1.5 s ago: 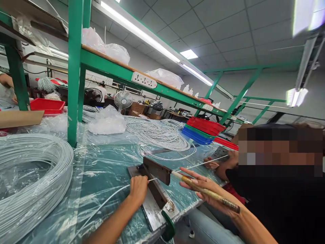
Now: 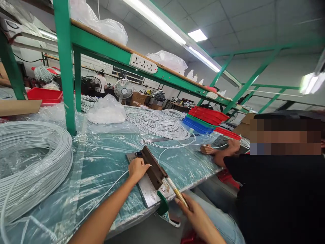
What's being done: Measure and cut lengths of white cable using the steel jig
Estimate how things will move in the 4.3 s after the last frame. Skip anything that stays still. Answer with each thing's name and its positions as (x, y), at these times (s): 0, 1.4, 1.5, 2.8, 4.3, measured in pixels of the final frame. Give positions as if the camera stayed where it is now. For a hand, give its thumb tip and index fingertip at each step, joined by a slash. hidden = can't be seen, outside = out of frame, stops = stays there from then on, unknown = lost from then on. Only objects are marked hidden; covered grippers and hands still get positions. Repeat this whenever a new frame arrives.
steel cutter lever with handle: (168, 181) (139, 125) stops
long white cable: (121, 178) (128, 161) (125, 157) (91, 168) (125, 164)
left hand: (148, 164)/(144, 167) (129, 158)/(131, 166) (126, 155)/(130, 163) (98, 135)/(107, 133) (126, 157)/(136, 174)
right hand: (175, 196)/(174, 199) (137, 115)/(137, 114) (138, 118)/(136, 120) (114, 205)/(113, 187) (131, 196)/(114, 186)

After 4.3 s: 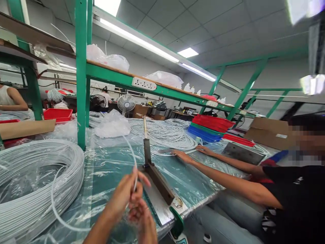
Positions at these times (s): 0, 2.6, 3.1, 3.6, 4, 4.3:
long white cable: (136, 176) (127, 195) (125, 191) (128, 184) (134, 189) (133, 189)
right hand: (144, 210)/(126, 200) (121, 197)/(112, 198) (93, 195)/(84, 209) unknown

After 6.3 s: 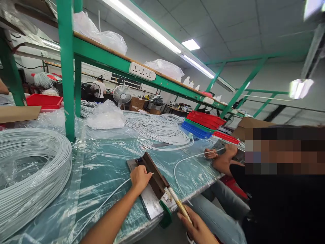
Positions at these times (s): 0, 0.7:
steel cutter lever with handle: (170, 190) (156, 133)
long white cable: (125, 182) (145, 165)
left hand: (151, 172)/(147, 174) (150, 161)/(145, 170)
right hand: (179, 209)/(176, 206) (169, 114)/(163, 116)

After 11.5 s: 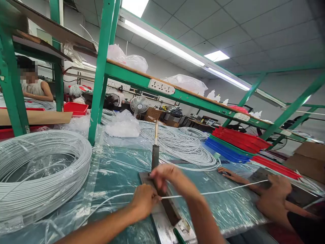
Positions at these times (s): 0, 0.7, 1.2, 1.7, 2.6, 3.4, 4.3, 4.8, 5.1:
steel cutter lever with handle: (156, 144) (163, 143) (192, 175) hidden hidden (162, 144) (156, 145) stops
long white cable: hidden (136, 198) (136, 195) (136, 193) (134, 195) (148, 187) (134, 175) (167, 202) (177, 218)
right hand: (153, 162)/(151, 169) (172, 126)/(162, 131) (207, 173)/(196, 165) unknown

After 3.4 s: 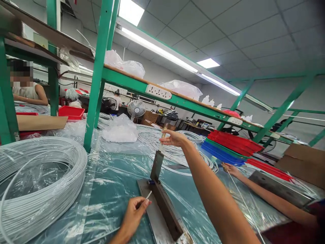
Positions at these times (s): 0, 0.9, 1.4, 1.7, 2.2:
long white cable: (147, 198) (132, 186) (169, 218) (179, 235) outside
left hand: (150, 199)/(152, 206) (136, 183)/(141, 190) (167, 203)/(169, 204) (155, 228)/(156, 242) outside
right hand: (162, 132)/(161, 132) (152, 222)/(147, 209) (163, 236)/outside (175, 241)/outside (202, 224)/(196, 238)

